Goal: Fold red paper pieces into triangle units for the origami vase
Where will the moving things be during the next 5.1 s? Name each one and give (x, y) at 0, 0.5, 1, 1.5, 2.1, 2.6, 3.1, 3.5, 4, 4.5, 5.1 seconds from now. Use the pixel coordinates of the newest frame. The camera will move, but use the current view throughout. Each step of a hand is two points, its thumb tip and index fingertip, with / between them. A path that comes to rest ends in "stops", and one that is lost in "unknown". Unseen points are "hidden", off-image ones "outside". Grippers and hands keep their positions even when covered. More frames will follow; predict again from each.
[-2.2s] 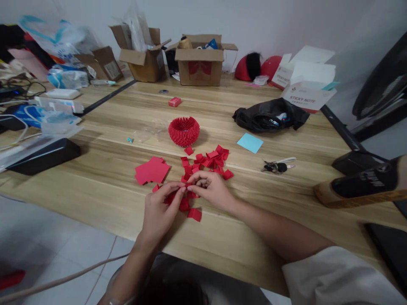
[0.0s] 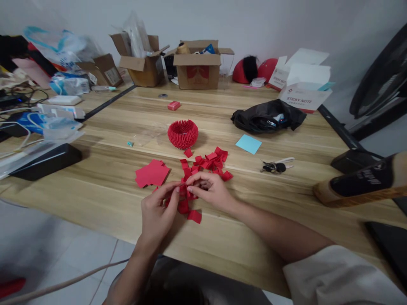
left hand: (178, 190)/(182, 184) (182, 193)/(185, 190) (181, 194)/(184, 195) (182, 193)/(185, 194) (181, 193)/(186, 189) (183, 193)/(184, 189) (182, 193)/(186, 187) (184, 193)/(186, 190) (185, 194)/(187, 190) (187, 195)/(190, 191) (187, 194)/(190, 192)
right hand: (187, 190)/(187, 187) (185, 191)/(185, 189) (185, 192)/(185, 197) (184, 193)/(185, 195) (187, 188)/(189, 190) (187, 187)/(189, 188) (187, 189)/(189, 190) (186, 191)/(189, 192) stops

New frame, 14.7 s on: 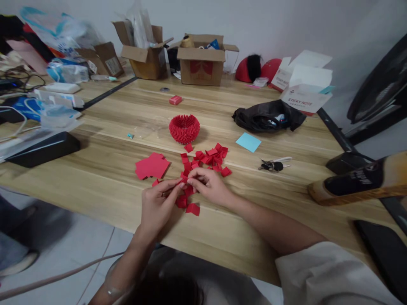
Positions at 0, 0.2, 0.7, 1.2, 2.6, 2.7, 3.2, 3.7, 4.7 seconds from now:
small folded red paper piece: (184, 180) (188, 170) (191, 165) stops
red rectangular paper sheet: (153, 167) (153, 167) (153, 167) (155, 166) (148, 164) (145, 164) (168, 180) (173, 182) (174, 182)
left hand: (183, 186)/(185, 181) (176, 180)/(174, 172) (170, 179)/(171, 171) (175, 182)/(168, 171) (173, 180)/(160, 166) (170, 178)/(155, 163) (166, 181)/(169, 175) (168, 181)/(172, 176) (174, 181)/(175, 175)
right hand: (187, 181)/(188, 185) (191, 172)/(197, 179) (190, 172)/(198, 185) (188, 175)/(198, 187) (187, 179)/(199, 190) (187, 179)/(198, 190) (186, 182)/(197, 192) (186, 183)/(198, 192) (185, 183)/(188, 188)

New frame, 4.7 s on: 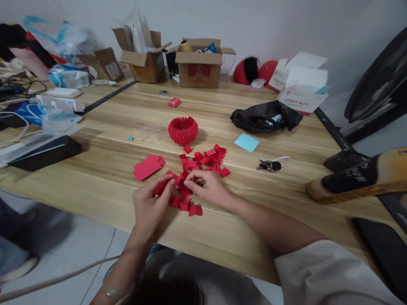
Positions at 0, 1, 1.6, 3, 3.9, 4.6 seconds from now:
red rectangular paper sheet: (172, 182) (176, 184) (180, 185) stops
left hand: (173, 182)/(173, 176) (181, 185)/(181, 177) (177, 184)/(180, 175) (179, 186)/(180, 180) stops

